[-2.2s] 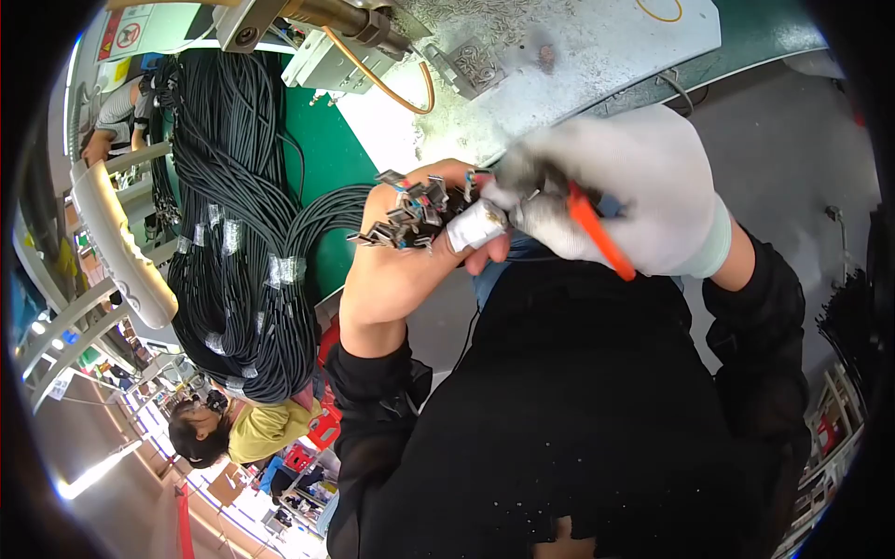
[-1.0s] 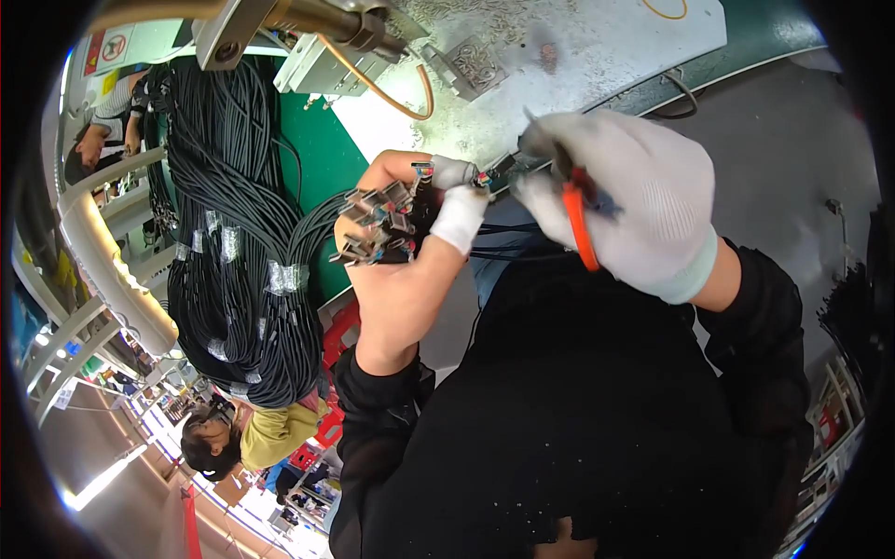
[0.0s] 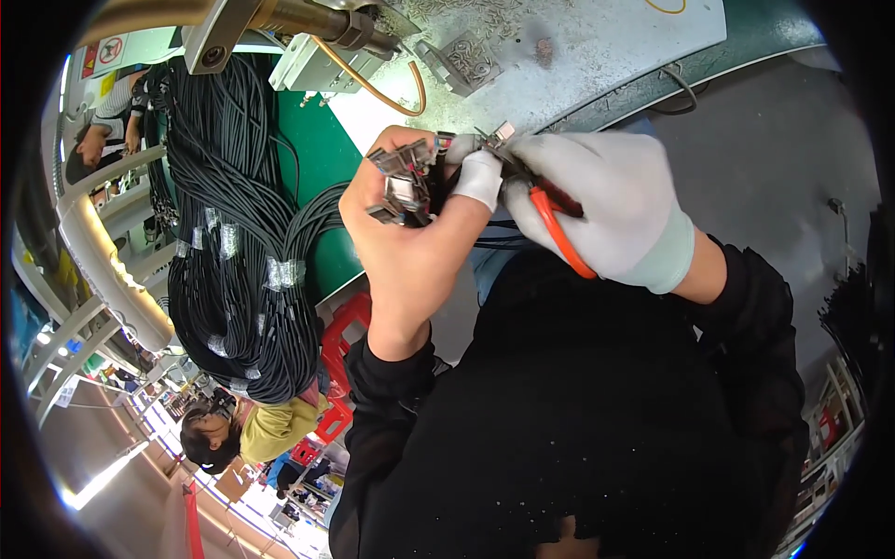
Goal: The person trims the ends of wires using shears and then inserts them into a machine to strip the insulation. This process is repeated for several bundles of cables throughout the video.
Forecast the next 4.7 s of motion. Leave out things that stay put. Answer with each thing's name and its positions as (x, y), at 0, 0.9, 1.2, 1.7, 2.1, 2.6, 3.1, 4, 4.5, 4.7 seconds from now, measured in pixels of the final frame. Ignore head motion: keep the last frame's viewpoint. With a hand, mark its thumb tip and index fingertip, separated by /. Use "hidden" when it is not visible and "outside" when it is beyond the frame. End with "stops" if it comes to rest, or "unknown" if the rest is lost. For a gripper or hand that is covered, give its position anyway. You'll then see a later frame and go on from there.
orange-handled shears: (545, 204) (489, 40) (490, 38) (492, 34) (596, 147) (615, 218) (597, 210) (606, 200) (588, 194) (596, 213)
bundle of black cables with metal connectors: (411, 187) (405, 160) (406, 161) (406, 162) (391, 157) (426, 209) (424, 198) (452, 254) (423, 186) (431, 182)
left hand: (484, 168)/(445, 150) (416, 75)/(420, 88) (421, 76)/(421, 88) (418, 79)/(418, 95) (435, 152)/(429, 157) (489, 233)/(484, 213) (497, 191)/(491, 183) (533, 267)/(531, 228) (502, 169)/(492, 149) (511, 154)/(493, 136)
right hand: (521, 183)/(519, 162) (433, 39)/(474, 73) (433, 35)/(480, 68) (437, 34)/(486, 68) (532, 157)/(552, 183) (591, 261)/(601, 273) (572, 221)/(568, 188) (566, 228)/(566, 248) (593, 171)/(587, 136) (581, 204)/(582, 174)

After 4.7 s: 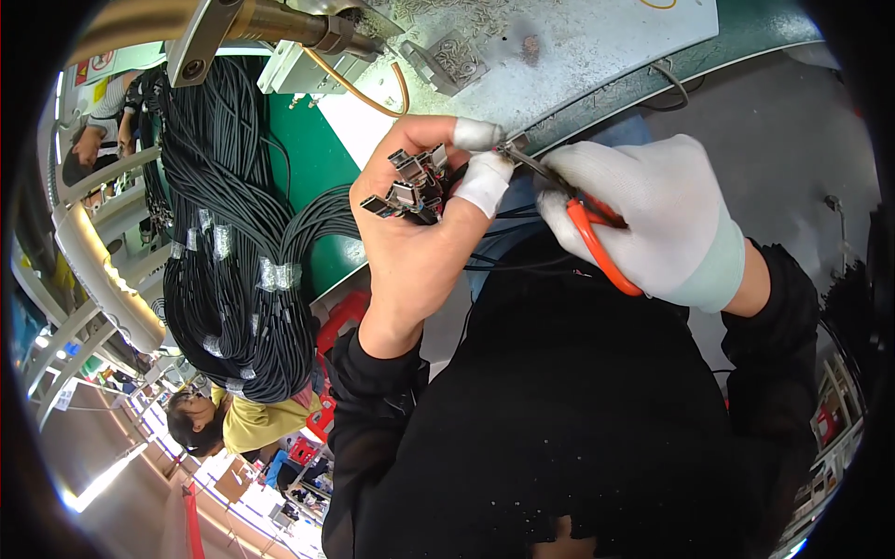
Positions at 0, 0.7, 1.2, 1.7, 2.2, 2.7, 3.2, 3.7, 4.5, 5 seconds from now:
orange-handled shears: (580, 215) (566, 198) (472, 46) (470, 48) (468, 42) (472, 48) (545, 158) (588, 177) (599, 194) (599, 227)
bundle of black cables with metal connectors: (417, 187) (401, 161) (403, 163) (405, 166) (409, 165) (407, 163) (386, 221) (433, 235) (467, 284) (469, 291)
left hand: (495, 159)/(476, 142) (470, 163)/(451, 154) (393, 90)/(393, 82) (408, 87)/(402, 80) (404, 80)/(403, 79) (404, 83)/(407, 88) (452, 198)/(448, 168) (510, 234)/(505, 193) (499, 261)/(524, 223) (522, 318)/(544, 284)
right hand: (566, 206)/(566, 177) (524, 193)/(538, 192) (424, 40)/(470, 62) (418, 46)/(466, 76) (420, 40)/(466, 75) (432, 51)/(454, 73) (503, 179)/(506, 157) (527, 185)/(543, 209) (550, 209)/(557, 235) (555, 245)/(582, 286)

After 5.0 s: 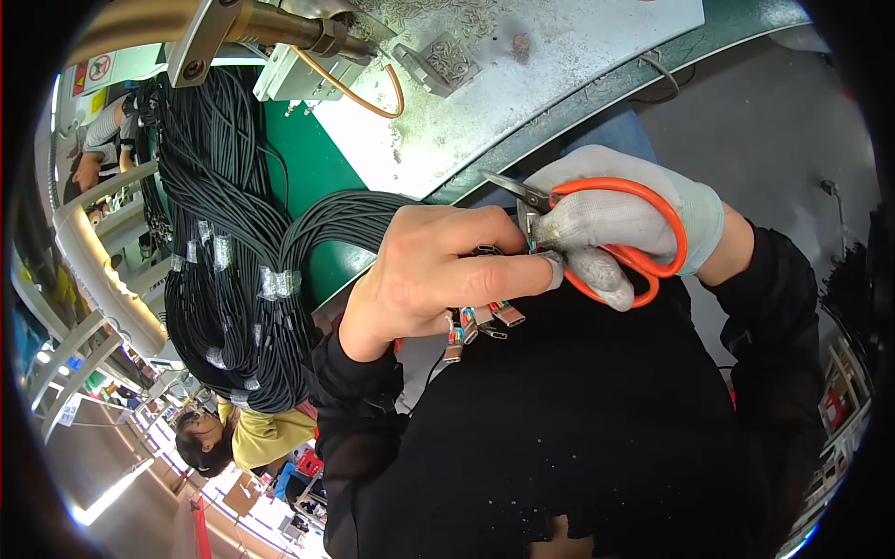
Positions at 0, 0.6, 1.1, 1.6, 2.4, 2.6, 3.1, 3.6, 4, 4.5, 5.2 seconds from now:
orange-handled shears: (598, 215) (552, 189) (539, 197) (549, 209) (559, 190) (533, 90) (466, 42) (464, 38) (458, 39) (506, 148) (580, 155)
bundle of black cables with metal connectors: (473, 285) (392, 200) (375, 193) (422, 231) (384, 167) (394, 193) (395, 170) (403, 175) (400, 173) (419, 203) (436, 234)
left hand: (526, 311)/(547, 275) (466, 175)/(461, 147) (445, 165)/(445, 144) (461, 179)/(425, 147) (440, 166)/(434, 154) (372, 114)/(384, 115) (398, 81)/(396, 100) (398, 87)/(395, 95) (390, 87)/(396, 94) (484, 212)/(449, 135) (486, 206)/(478, 154)
right hand: (556, 236)/(585, 275) (507, 190)/(519, 160) (532, 178)/(520, 139) (514, 217)/(507, 187) (509, 191)/(514, 191) (490, 84)/(501, 104) (411, 50)/(455, 66) (429, 58)/(471, 68) (416, 53)/(453, 78) (475, 160)/(473, 137) (528, 154)/(534, 171)

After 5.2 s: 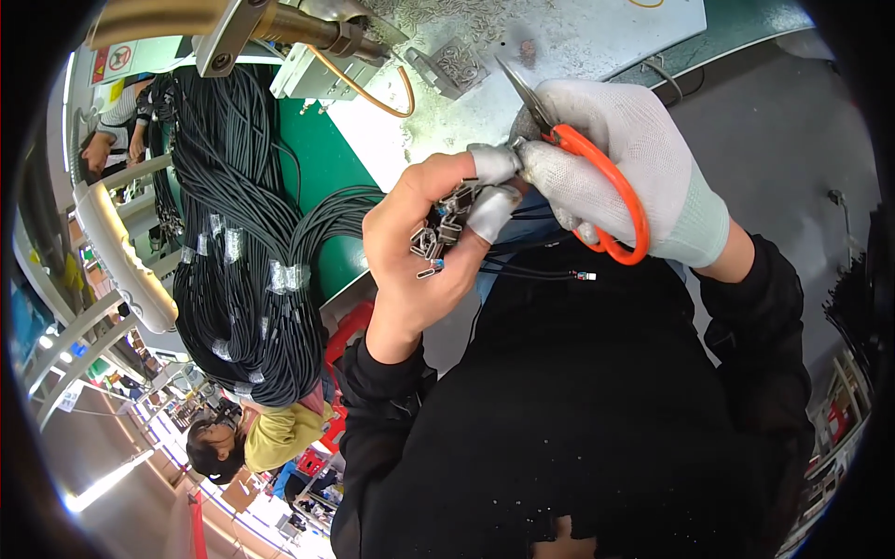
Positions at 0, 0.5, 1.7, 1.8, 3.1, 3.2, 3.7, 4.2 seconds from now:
orange-handled shears: (579, 157) (572, 219) (575, 217) (575, 215) (514, 77) (486, 63) (471, 51) (468, 48)
bundle of black cables with metal connectors: (442, 229) (431, 230) (467, 224) (470, 221) (416, 185) (421, 181) stops
left hand: (491, 205)/(483, 155) (500, 230)/(494, 193) (494, 174)/(465, 148) (499, 181)/(477, 153) (398, 110)/(398, 97) (400, 98)/(397, 85) (409, 100)/(404, 89) (411, 96)/(407, 91)
right hand: (529, 155)/(536, 172) (533, 236)/(546, 225) (538, 222)/(547, 210) (538, 221)/(547, 209) (465, 79)/(492, 101) (441, 57)/(473, 81) (421, 56)/(476, 68) (422, 55)/(465, 76)

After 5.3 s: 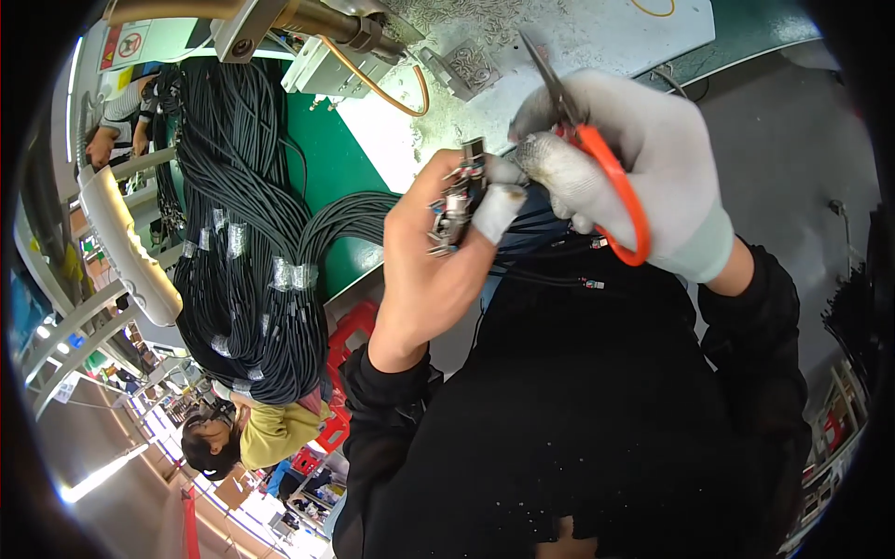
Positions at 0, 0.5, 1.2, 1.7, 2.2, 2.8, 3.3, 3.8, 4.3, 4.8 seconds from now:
orange-handled shears: (590, 148) (631, 166) (631, 182) (599, 182) (596, 202) (612, 226) (613, 236) (587, 219) (573, 142) (496, 57)
bundle of black cables with metal connectors: (456, 201) (537, 220) (505, 216) (470, 194) (464, 185) (487, 192) (488, 188) (463, 186) (407, 160) (417, 169)
left hand: (516, 207)/(487, 171) (524, 213)/(536, 168) (558, 202)/(543, 170) (531, 209)/(525, 180) (528, 174)/(504, 157) (551, 180)/(526, 157) (545, 175)/(525, 160) (525, 167)/(494, 165) (442, 136)/(435, 135) (397, 93)/(400, 96)
right hand: (537, 151)/(550, 140) (586, 153)/(599, 182) (598, 185)/(614, 189) (568, 200)/(580, 186) (588, 177)/(590, 143) (587, 222)/(597, 191) (585, 233)/(582, 205) (557, 208)/(564, 184) (527, 137)/(534, 151) (444, 57)/(478, 76)

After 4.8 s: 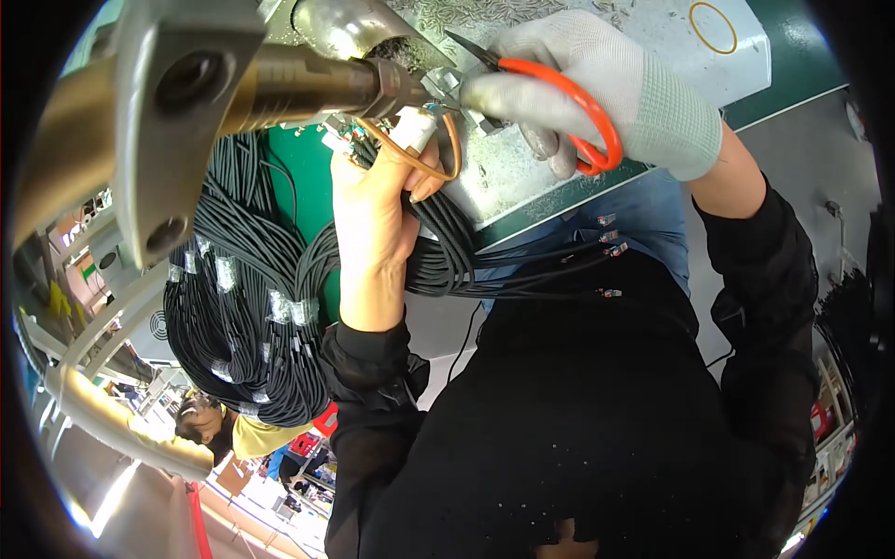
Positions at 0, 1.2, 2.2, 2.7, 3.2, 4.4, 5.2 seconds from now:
orange-handled shears: (545, 92) (526, 77) (682, 144) (625, 302) (685, 282) (630, 254) (633, 260)
bundle of black cables with metal connectors: (436, 218) (445, 227) (394, 240) (460, 281) (542, 338) (467, 271) (529, 246)
left hand: (410, 121)/(413, 122) (437, 120)/(427, 122) (462, 235)/(467, 218) (535, 276)/(529, 238) (572, 286)/(591, 280) (559, 262)/(549, 231) (585, 225)/(571, 204)
right hand: (480, 89)/(517, 109) (471, 82)/(517, 120) (618, 155)/(636, 141) (595, 265)/(600, 246) (639, 274)/(636, 287) (603, 239)/(619, 222) (630, 236)/(643, 215)

